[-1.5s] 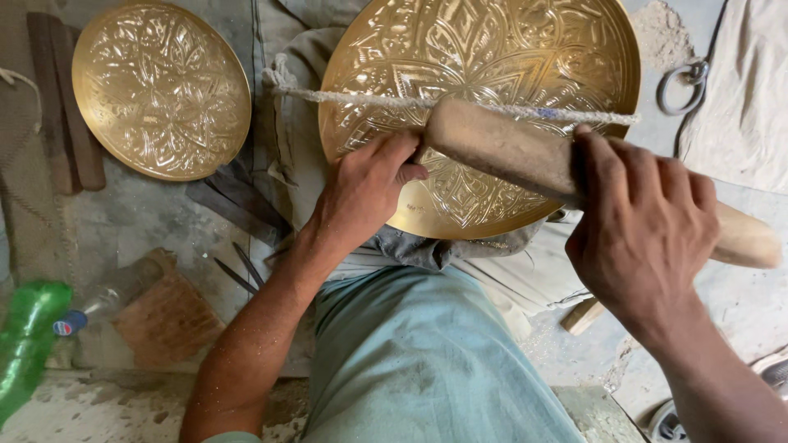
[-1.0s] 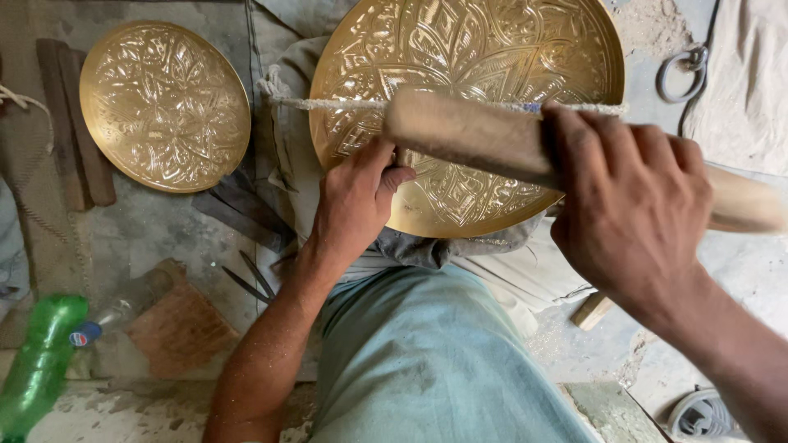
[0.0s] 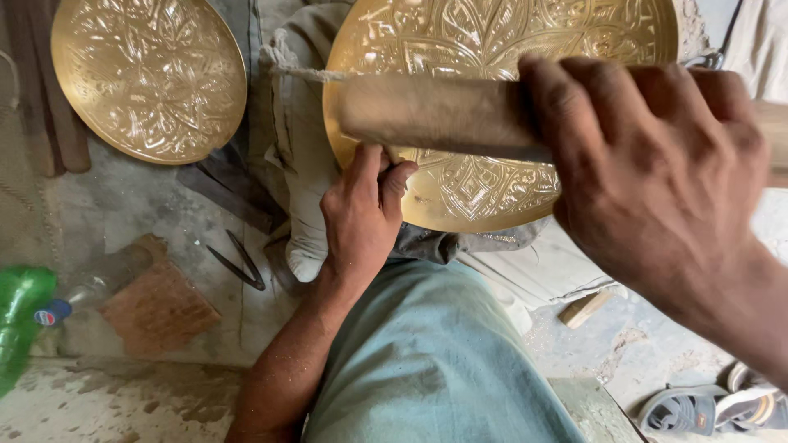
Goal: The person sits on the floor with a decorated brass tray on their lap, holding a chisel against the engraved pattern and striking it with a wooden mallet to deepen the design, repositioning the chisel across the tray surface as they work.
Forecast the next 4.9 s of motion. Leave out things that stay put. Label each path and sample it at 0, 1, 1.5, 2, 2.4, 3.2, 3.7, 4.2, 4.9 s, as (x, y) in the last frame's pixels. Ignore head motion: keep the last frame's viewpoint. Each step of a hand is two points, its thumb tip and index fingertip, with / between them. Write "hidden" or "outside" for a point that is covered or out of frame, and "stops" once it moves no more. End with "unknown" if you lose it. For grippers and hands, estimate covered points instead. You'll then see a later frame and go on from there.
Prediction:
long wooden mallet stick: (566, 126) (501, 133) (554, 117) (527, 94) (537, 105) (503, 123) (481, 143) (476, 118) (468, 151)
small chisel: (393, 158) (398, 159) (400, 160) (397, 162) (397, 172) (398, 200) (399, 196) (399, 191) hidden
left hand: (413, 164)/(390, 155) (402, 179)/(379, 186) (420, 171)/(395, 159) (420, 170)/(395, 166) (417, 173)/(391, 177) (415, 196)/(396, 201) (419, 198)/(399, 204) (424, 194)/(402, 198) (423, 207)/(412, 215)
right hand: (566, 119)/(550, 60) (503, 144)/(467, 71) (598, 151)/(563, 80) (546, 101)/(533, 59) (538, 106)/(506, 51) (476, 123)/(446, 72) (498, 138)/(464, 84) (486, 117)/(475, 82) (453, 149)/(435, 111)

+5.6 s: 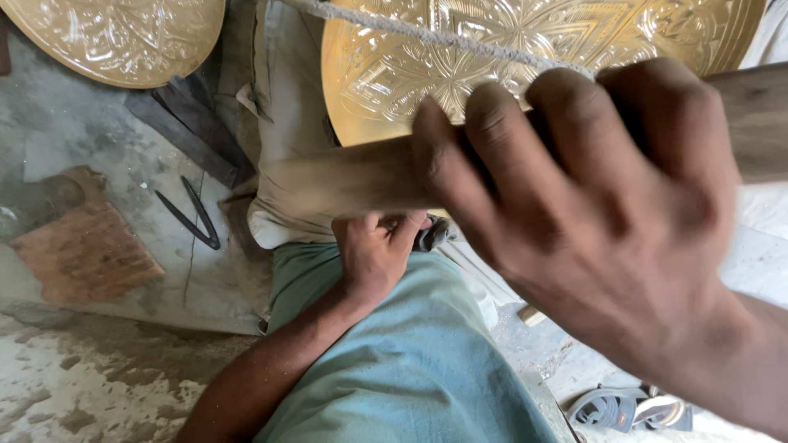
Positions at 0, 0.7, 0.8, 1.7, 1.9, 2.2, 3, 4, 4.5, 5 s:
long wooden mallet stick: (542, 154) (599, 197) (523, 228) (622, 259) (623, 260) (617, 268) (748, 246) (585, 70) (575, 45) (629, 36)
small chisel: hidden hidden hidden (367, 58) (248, 85) (243, 182) (384, 125) (394, 113) (403, 115) (410, 111)
left hand: (422, 204)/(415, 200) (422, 219)/(415, 210) (425, 221)/(419, 213) (426, 51)/(374, 31) (302, 113)/(254, 81) (257, 185)/(245, 171) (415, 131)/(390, 112) (421, 124)/(399, 125) (430, 128)/(404, 127) (437, 131)/(407, 128)
right hand: (463, 151)/(444, 89) (480, 194)/(453, 149) (467, 205)/(434, 163) (585, 251)/(606, 248) (592, 256)/(617, 250) (588, 263)/(617, 257) (654, 251)/(711, 237) (629, 114)/outside (673, 101)/outside (687, 91)/outside

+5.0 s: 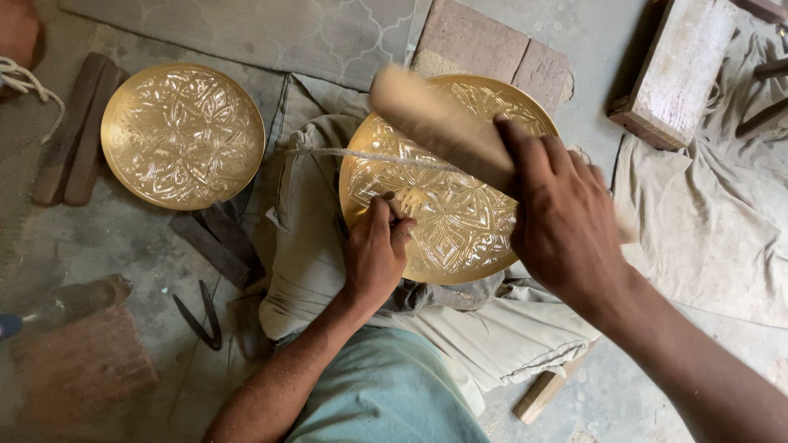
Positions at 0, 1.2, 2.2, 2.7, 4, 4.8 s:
long wooden mallet stick: (499, 158) (503, 160) (497, 158) (533, 192) (507, 208) (558, 235)
small chisel: (396, 209) (404, 215) (406, 219) (409, 222) (400, 248) (401, 210)
left hand: (415, 221)/(395, 219) (420, 228)/(404, 217) (422, 233)/(405, 226) (424, 237)/(408, 225) (421, 250)/(401, 255) (409, 226)/(397, 196)
right hand: (532, 179)/(500, 134) (543, 190)/(517, 145) (541, 191)/(512, 153) (533, 201)/(513, 167) (470, 213)/(474, 197) (585, 270)/(575, 213)

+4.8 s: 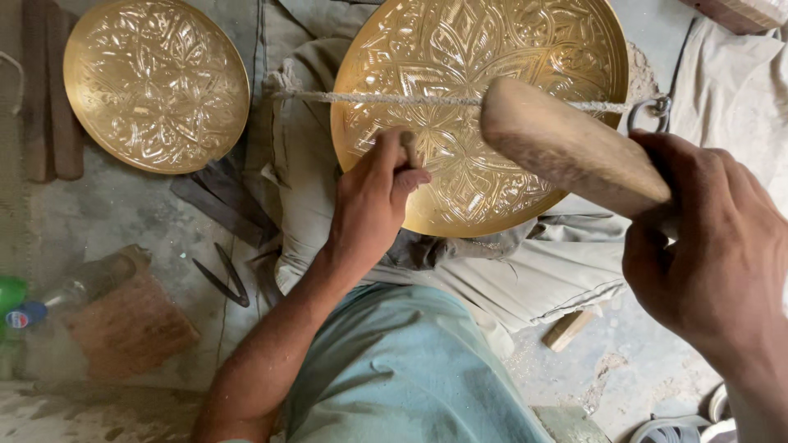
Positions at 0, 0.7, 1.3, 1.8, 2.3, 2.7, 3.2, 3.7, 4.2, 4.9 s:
long wooden mallet stick: (616, 172) (598, 146) (615, 148) (600, 135) (587, 130) (515, 104) (461, 115) (523, 109) (585, 139) (492, 110)
small chisel: (411, 154) (424, 144) (415, 150) (408, 151) (401, 158) (395, 163) (385, 178) (405, 166) (405, 164) (397, 182)
left hand: (423, 172)/(405, 136) (428, 168)/(425, 134) (425, 164)/(414, 137) (419, 167)/(401, 154) (418, 173)/(400, 164) (415, 177)/(397, 173) (409, 183)/(386, 187) (423, 179)/(402, 172) (424, 179)/(403, 169) (420, 190)/(396, 196)
right hand: (650, 215)/(644, 141) (614, 162)/(611, 99) (601, 140)/(593, 84) (584, 122)/(562, 60) (561, 112)/(532, 54) (548, 114)/(526, 71) (504, 127)/(473, 78) (571, 140)/(538, 91) (562, 136)/(545, 86) (510, 108)/(482, 48)

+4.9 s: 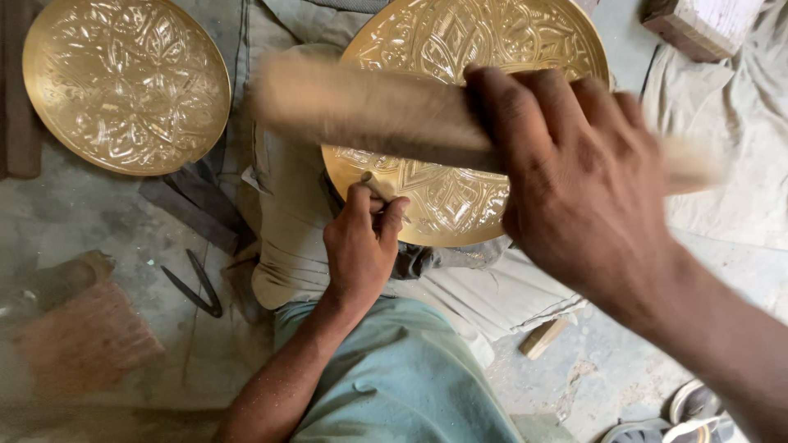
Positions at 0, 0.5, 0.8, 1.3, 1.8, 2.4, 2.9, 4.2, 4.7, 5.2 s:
long wooden mallet stick: (486, 127) (526, 159) (464, 166) (567, 155) (554, 155) (481, 171) (506, 185) (601, 217) (544, 247) (499, 271)
small chisel: (383, 192) (384, 208) (388, 212) (399, 207) (393, 212) (389, 218) hidden (314, 222) (283, 224) (308, 228)
large engraved brass tray: (465, 111) (465, 111) (465, 111) (465, 111) (465, 111) (465, 111) (465, 111) (465, 111) (465, 111) (470, 137)
left hand: (406, 201)/(382, 207) (403, 207)/(380, 214) (407, 216)/(385, 220) (417, 213)/(396, 212) (414, 212)/(395, 214) (411, 221)/(399, 226) (413, 233)/(405, 237) (342, 222)/(324, 217) (302, 223)/(294, 221) (323, 230)/(318, 216)
right hand: (503, 125)/(478, 66) (481, 166)/(470, 114) (478, 169)/(462, 118) (493, 152)/(482, 114) (480, 161)/(490, 140) (460, 176)/(460, 142) (456, 189)/(457, 154) (596, 245)/(617, 213) (494, 242)/(542, 224) (451, 220)/(562, 212)

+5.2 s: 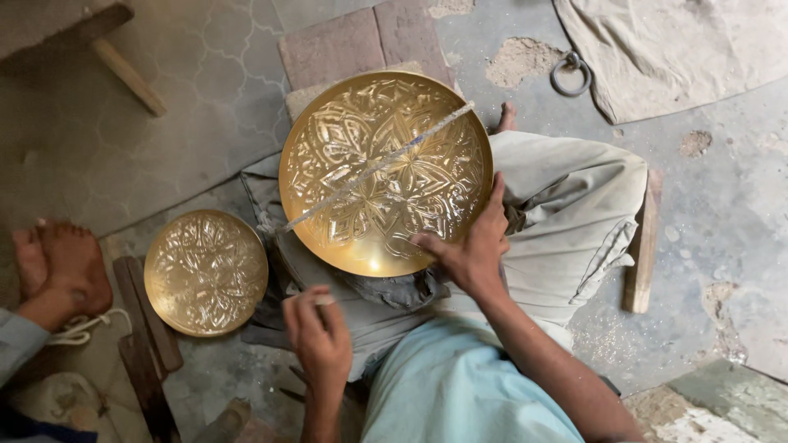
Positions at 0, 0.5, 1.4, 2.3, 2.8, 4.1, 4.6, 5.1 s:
long wooden mallet stick: (507, 248) (497, 280) (497, 280) (497, 280) (497, 280) (536, 144) (570, 173) (586, 235)
small chisel: (320, 299) (299, 281) (264, 250) (224, 211) (264, 257) (418, 204) (434, 202) (473, 215)
white rope: (379, 166) (379, 166) (374, 173) (361, 141) stops
left hand: (331, 295)/(323, 287) (515, 174)/(493, 171) (278, 242)/(271, 237) (240, 212)/(237, 209) (273, 255)/(254, 244) (434, 208)/(420, 205) (448, 210)/(435, 193) (462, 230)/(471, 205)
right hand: (421, 234)/(503, 175) (530, 200)/(539, 175) (456, 196)/(506, 147) (475, 181)/(480, 171) (501, 206)/(503, 190) (507, 122)/(492, 113) (570, 168)/(546, 145) (590, 233)/(585, 200)

